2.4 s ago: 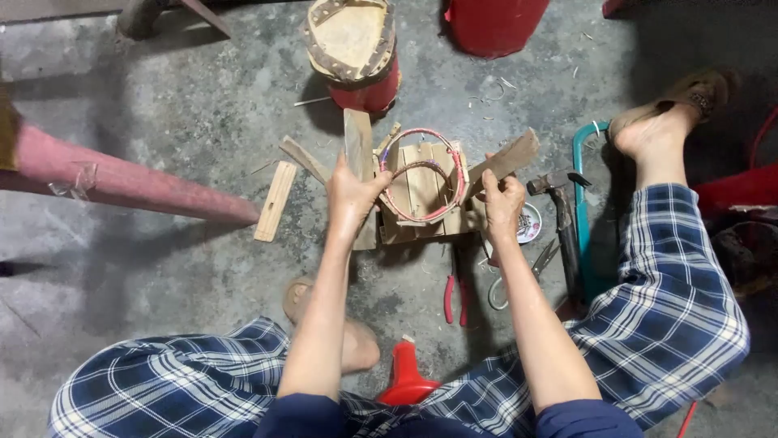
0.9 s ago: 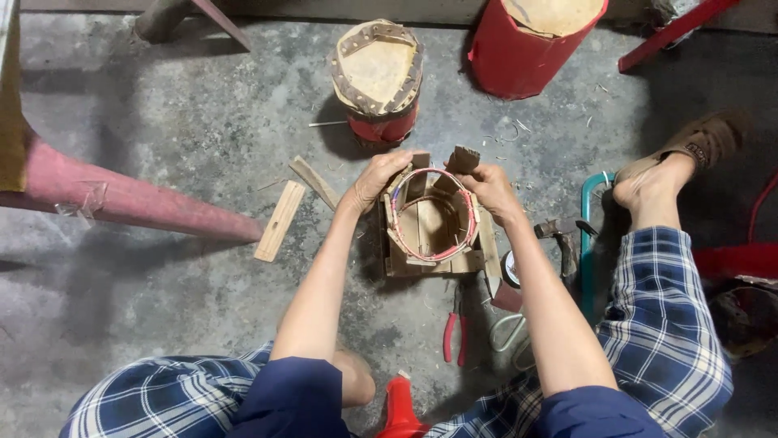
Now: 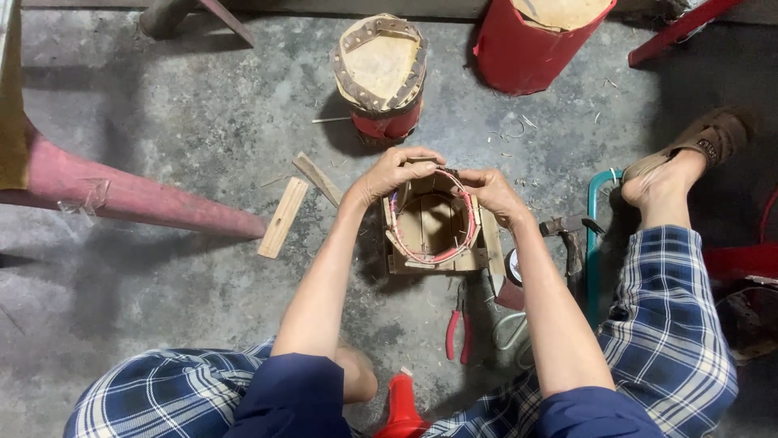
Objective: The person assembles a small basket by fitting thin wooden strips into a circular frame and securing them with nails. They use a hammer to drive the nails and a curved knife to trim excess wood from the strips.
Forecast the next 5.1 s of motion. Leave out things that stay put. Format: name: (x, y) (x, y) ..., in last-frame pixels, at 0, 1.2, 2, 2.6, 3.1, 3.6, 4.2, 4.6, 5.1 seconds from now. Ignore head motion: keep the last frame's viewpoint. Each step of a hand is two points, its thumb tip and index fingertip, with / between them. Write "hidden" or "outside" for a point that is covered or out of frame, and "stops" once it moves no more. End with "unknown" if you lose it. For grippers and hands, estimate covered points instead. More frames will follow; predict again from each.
left hand: (433, 170)/(442, 161) (428, 141)/(438, 159) (426, 139)/(439, 148) (347, 221)/(346, 227) (373, 256)/(412, 227) (434, 256)/(391, 240) (429, 173)/(437, 160) (423, 170)/(433, 169) (424, 172)/(430, 174)
right hand: (453, 194)/(449, 178) (470, 169)/(455, 170) (442, 168)/(419, 149) (444, 167)/(423, 156) (443, 166)/(422, 157) (445, 178)/(425, 167) (453, 184)/(432, 169) (451, 176)/(445, 167) (455, 167)/(445, 162)

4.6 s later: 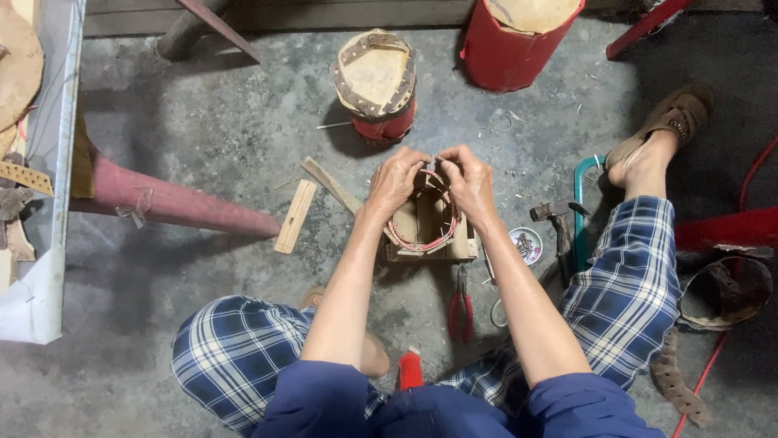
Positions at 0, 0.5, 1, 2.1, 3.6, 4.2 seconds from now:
right hand: (445, 165)/(440, 157) (448, 157)/(439, 153) (439, 162)/(433, 158) (437, 168)/(437, 165) (438, 167)/(420, 160) (442, 165)/(431, 161)

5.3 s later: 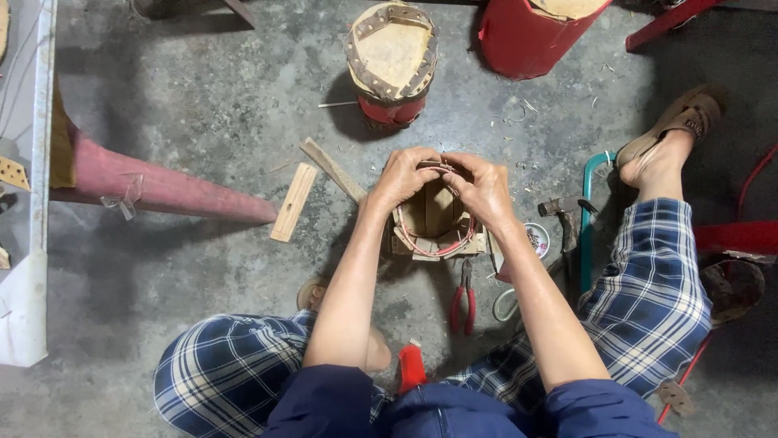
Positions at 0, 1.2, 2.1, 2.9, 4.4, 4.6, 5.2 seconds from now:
wide tan wooden strip: hidden (333, 172) (288, 286) stops
pale wooden strip with a knot hole: (293, 202) (293, 202) (289, 191) (381, 132) (419, 154) (419, 155) hidden
left hand: (437, 178)/(445, 163) (315, 145)/(317, 142) (301, 225)/(281, 216) (396, 165)/(388, 142) (406, 126)/(427, 135) (429, 145)/(435, 146) (431, 146)/(440, 148)
right hand: (443, 177)/(442, 157) (451, 168)/(443, 157) (446, 165)/(438, 152) (443, 163)/(437, 151) (440, 167)/(435, 154) (440, 167)/(438, 150) (447, 157)/(437, 151)

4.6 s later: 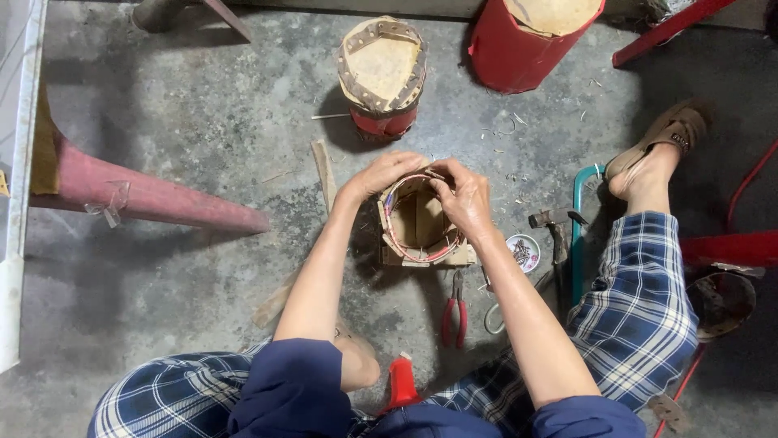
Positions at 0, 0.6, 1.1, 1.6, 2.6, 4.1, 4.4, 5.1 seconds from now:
curved brown wooden strip: hidden hidden hidden hidden hidden (437, 176) (437, 177) (463, 153)
pale wooden strip with a knot hole: (407, 170) hidden hidden (409, 172) hidden hidden hidden (413, 190)
left hand: (420, 161)/(427, 162) (422, 161)/(432, 164) (423, 160)/(435, 161) (424, 186)/(433, 169) (427, 176)/(430, 175) stops
right hand: (430, 182)/(428, 165) (437, 172)/(427, 166) (436, 171)/(429, 170) (426, 196)/(427, 180) (431, 192)/(434, 183) (449, 165)/(443, 173) (446, 164)/(441, 169) (468, 169)/(465, 159)

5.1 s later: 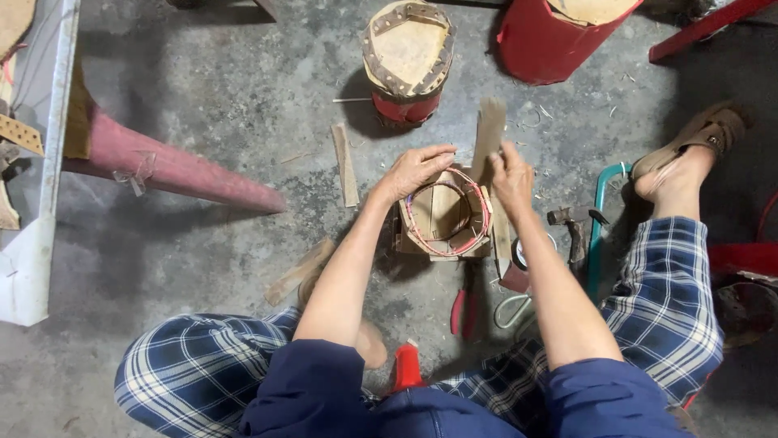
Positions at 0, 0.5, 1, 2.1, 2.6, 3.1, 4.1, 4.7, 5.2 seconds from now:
round basket frame of hoops and wooden slats: (445, 214) (448, 213) (449, 213) (448, 213) (447, 211) (445, 212) (443, 210) (442, 219) (437, 229)
curved brown wooden strip: (487, 140) (493, 176) (476, 170) (467, 157) (462, 160) (458, 162) (462, 159) (489, 157) (501, 168)
left hand: (453, 160)/(456, 150) (453, 158)/(457, 153) (454, 158)/(456, 163) (455, 156)/(457, 154) (451, 152)/(454, 154) (448, 150)/(449, 157) (449, 150)/(453, 155) (444, 163)/(451, 168) (435, 177)/(442, 181)
right hand: (492, 156)/(490, 146) (486, 186)/(480, 176) (473, 180)/(476, 155) (485, 150)/(486, 143) (472, 157)/(476, 151) (466, 160)/(468, 155) (475, 154)/(476, 152) (517, 162)/(520, 159) (535, 173)/(539, 170)

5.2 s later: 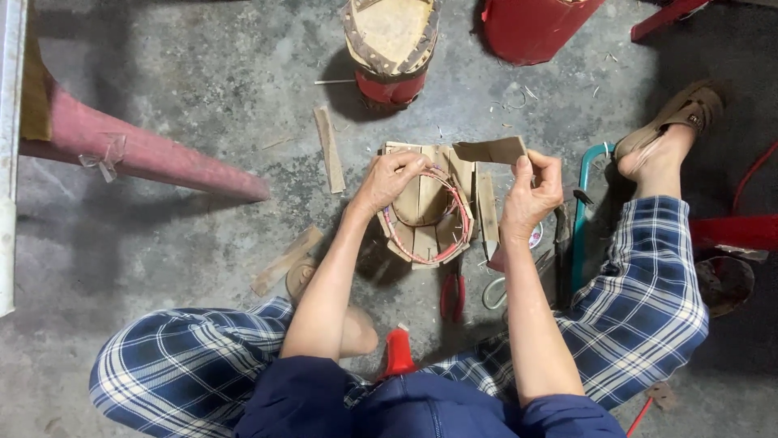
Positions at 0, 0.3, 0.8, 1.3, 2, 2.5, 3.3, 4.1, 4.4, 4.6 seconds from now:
round basket frame of hoops and wooden slats: (427, 214) (427, 216) (430, 206) (430, 203) (424, 230) (429, 254) (530, 326) (424, 192) stops
curved brown wooden strip: (490, 151) (488, 151) (471, 178) (455, 168) stops
pale wooden strip with a knot hole: hidden hidden hidden (405, 152) (330, 181) (337, 187) (337, 187) (337, 187) (337, 187) (338, 174)
left hand: (424, 161)/(431, 166) (423, 162)/(432, 163) (428, 152)/(432, 158) (421, 132)/(424, 138) (311, 206)/(302, 196) (397, 168)/(402, 169) (467, 232)/(483, 251) (390, 174)/(385, 160) (317, 166)/(317, 170) (330, 197)/(316, 191)
right hand: (524, 156)/(527, 153) (523, 155)/(526, 152) (496, 215)/(502, 214) (450, 187)/(464, 158) (460, 242)/(450, 202) (490, 274)/(470, 256) (586, 334)/(614, 336) (447, 201)/(463, 169) (441, 195)/(460, 170) (440, 190)/(466, 170)

